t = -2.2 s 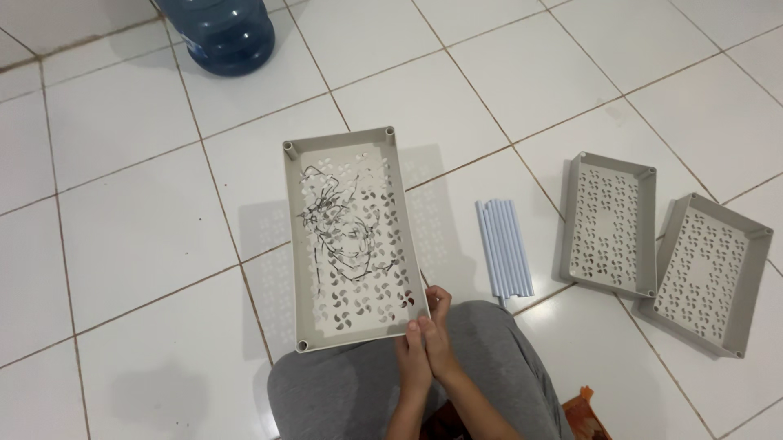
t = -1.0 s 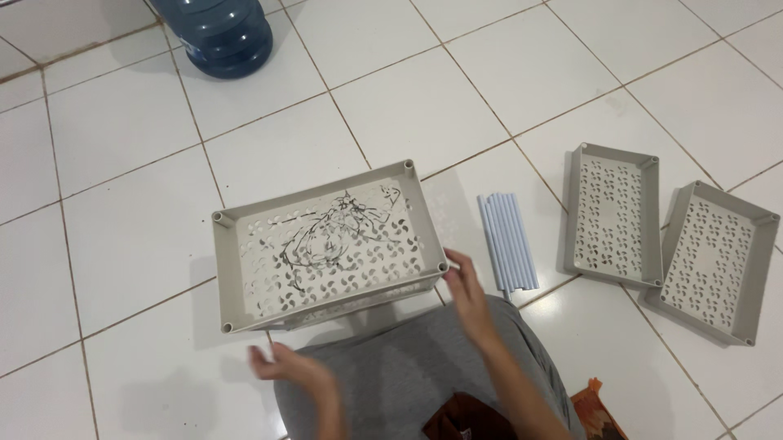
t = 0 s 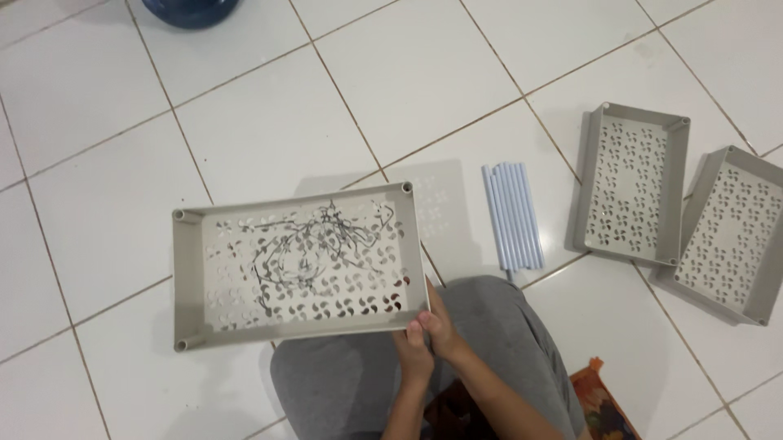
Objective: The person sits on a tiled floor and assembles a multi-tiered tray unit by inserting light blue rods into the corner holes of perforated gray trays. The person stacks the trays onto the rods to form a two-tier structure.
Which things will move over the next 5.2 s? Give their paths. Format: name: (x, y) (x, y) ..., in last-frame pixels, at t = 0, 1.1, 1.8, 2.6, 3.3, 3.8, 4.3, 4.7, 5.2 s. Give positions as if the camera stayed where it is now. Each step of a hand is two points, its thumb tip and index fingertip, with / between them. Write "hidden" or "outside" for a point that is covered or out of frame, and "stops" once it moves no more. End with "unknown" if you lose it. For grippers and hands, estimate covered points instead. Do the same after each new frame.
two-tier gray tray rack with black scribbles: (300, 266) (288, 254) (314, 213) (298, 235) (301, 218) (321, 200) (322, 218) (325, 201) (332, 200)
left hand: (413, 318)/(407, 291) (341, 322)/(331, 294) (311, 278)/(296, 246) (385, 319)/(365, 301) (388, 314)/(379, 283) (365, 307)/(359, 277) (391, 312)/(378, 282) (356, 330)/(373, 324) (288, 272)/(277, 269)
right hand: (422, 311)/(413, 269) (403, 282)/(399, 239) (410, 285)/(409, 266) (406, 283)/(395, 281) (388, 293)/(375, 262) (398, 283)/(390, 256) (406, 306)/(406, 266) (413, 274)/(415, 249) (350, 306)/(357, 288)

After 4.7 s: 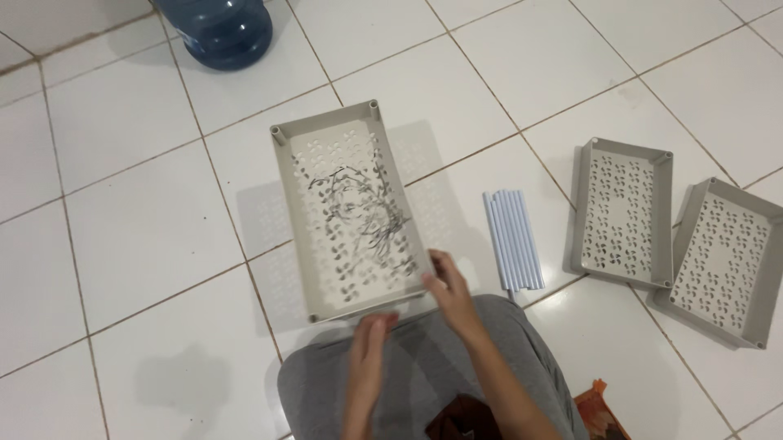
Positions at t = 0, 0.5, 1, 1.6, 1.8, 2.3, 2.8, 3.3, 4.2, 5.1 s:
two-tier gray tray rack with black scribbles: (349, 210) (355, 208) (367, 211) (362, 220) (378, 241) (403, 254) (399, 254) (396, 251) (368, 221) (364, 228)
left hand: (376, 325)/(391, 322) (317, 270)/(306, 271) (361, 295)/(342, 288) (334, 276)/(341, 266) (373, 307)/(373, 294) (397, 319)/(389, 309) (392, 318)/(384, 313) (342, 325)/(328, 298) (339, 301)/(337, 303) (305, 317)/(293, 299)
right hand: (427, 273)/(427, 253) (372, 298)/(377, 283) (420, 273)/(417, 277) (372, 282)/(391, 280) (426, 268)/(435, 276) (384, 244)/(406, 265) (378, 241)/(397, 250) (380, 306)/(389, 296) (351, 320)/(359, 317) (384, 336)/(384, 326)

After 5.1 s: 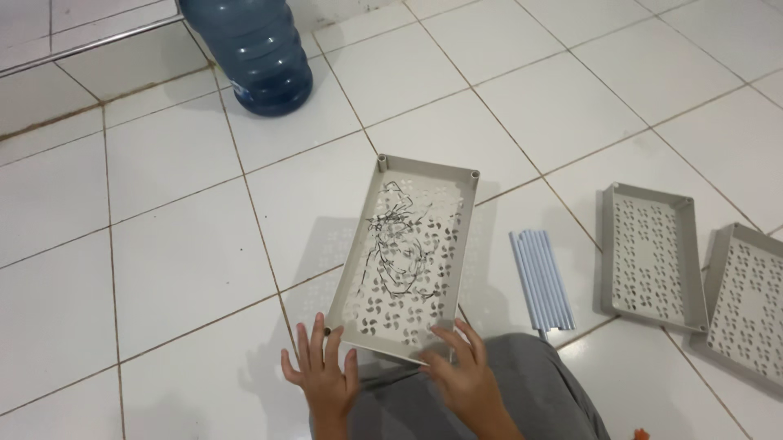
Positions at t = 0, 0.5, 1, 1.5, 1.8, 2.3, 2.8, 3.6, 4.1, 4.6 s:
two-tier gray tray rack with black scribbles: (404, 257) (335, 232) (333, 237) (305, 227) stops
gray perforated tray: (748, 306) (748, 306) (748, 306) (748, 306) (748, 306) (744, 288) (750, 319) (512, 213) (434, 247) (434, 246)
left hand: (348, 342)/(337, 324) (302, 342)/(301, 333) (397, 337)/(368, 321) (604, 344)/(605, 331) (638, 345)/(639, 333) (626, 336)/(638, 322) (623, 341)/(642, 314) (491, 290)/(474, 262) (408, 303)/(378, 286) (413, 310)/(405, 295)
right hand: (425, 363)/(426, 353) (391, 315)/(394, 307) (475, 341)/(470, 328) (617, 359)/(610, 352) (646, 346)/(634, 342) (698, 338)/(697, 353) (677, 355)/(682, 372) (504, 297)/(521, 301) (470, 285)/(494, 267) (485, 287)/(489, 278)

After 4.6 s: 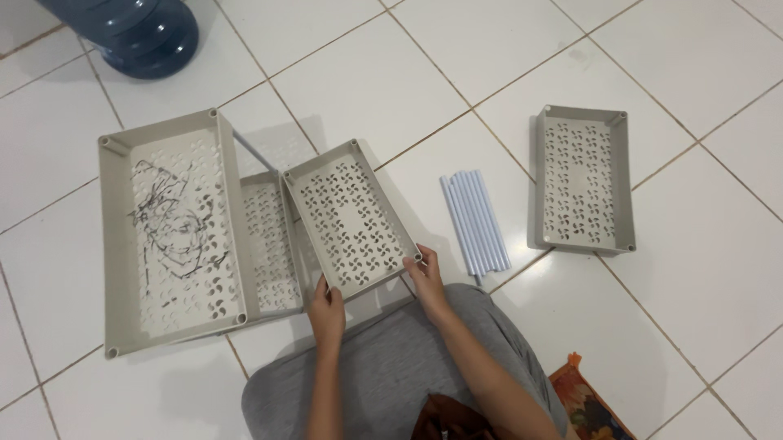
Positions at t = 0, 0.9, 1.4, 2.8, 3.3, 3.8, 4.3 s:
two-tier gray tray rack with black scribbles: (174, 232) (174, 232) (166, 242) (163, 275) stops
gray perforated tray: (350, 220) (384, 195) stops
light blue rod: hidden hidden hidden hidden (486, 212) (415, 197) (423, 250)
left hand: (333, 291)/(325, 274) (230, 329)/(217, 307) (209, 346)/(197, 348) (473, 262)/(478, 244) (487, 261)/(491, 242) (409, 253)/(407, 240) (378, 288)/(369, 272)
right hand: (407, 259)/(416, 246) (315, 315)/(315, 283) (253, 331)/(254, 308) (503, 239)/(503, 230) (495, 249)/(500, 239) (429, 240)/(422, 228) (389, 272)/(390, 262)

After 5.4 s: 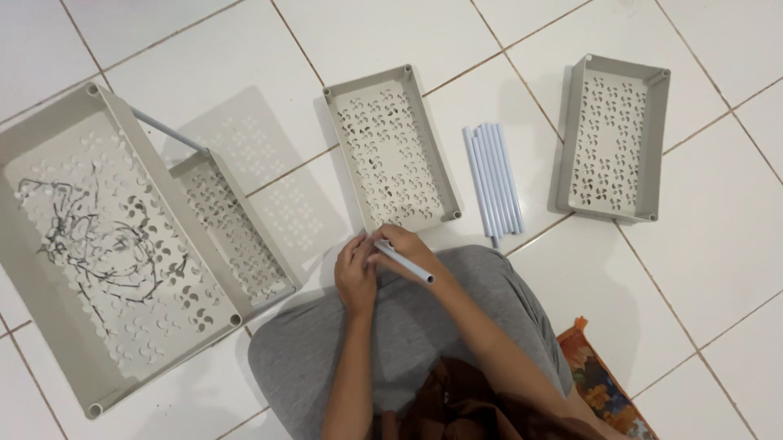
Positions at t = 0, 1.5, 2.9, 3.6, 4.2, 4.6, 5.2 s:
gray perforated tray: (391, 153) (403, 154) (402, 155) (402, 145) (408, 144) (409, 146) (403, 142)
light blue rod: (404, 262) (393, 262) (433, 220) (409, 248) (393, 229) (386, 243) (396, 239)
left hand: (375, 255)/(369, 239) (392, 284)/(379, 261) (383, 248)/(379, 238) (383, 268)/(373, 252) (383, 241)/(376, 228) (382, 243)/(376, 230) (374, 240)/(369, 239)
right hand: (370, 257)/(376, 240) (400, 242)/(390, 230) (386, 244)/(393, 236) (397, 228)/(396, 216) (383, 233)/(388, 226) (383, 241)/(382, 233) (346, 238)/(369, 249)

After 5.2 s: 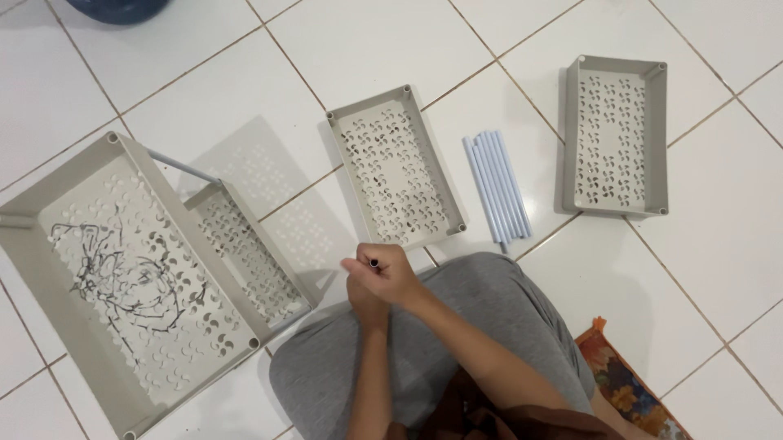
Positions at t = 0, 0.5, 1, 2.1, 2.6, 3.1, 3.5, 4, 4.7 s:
gray perforated tray: (395, 170) (382, 167) (393, 172) (380, 173) (379, 179) (372, 178) (372, 180) (371, 182) (349, 180)
light blue rod: (374, 264) (359, 294) (401, 266) (401, 266) (401, 266) (401, 266) (401, 266) (401, 266) (296, 251)
light blue rod: hidden hidden hidden (476, 169) (444, 204) (428, 235) (426, 241) (426, 242) (343, 259)
left hand: (378, 266)/(374, 265) (360, 269)/(359, 262) (407, 271)/(366, 260) (402, 253)/(411, 242) (415, 260)/(412, 246) (406, 259)/(408, 249) (418, 260)/(411, 246) (418, 257)/(412, 247) (365, 260)/(363, 258)
right hand: (347, 267)/(370, 275) (332, 268)/(355, 282) (450, 218)/(447, 210) (471, 215)/(479, 204) (422, 234)/(428, 231) (419, 249)/(421, 244) (422, 248)/(424, 230) (424, 244)/(422, 239) (424, 257)/(403, 236)

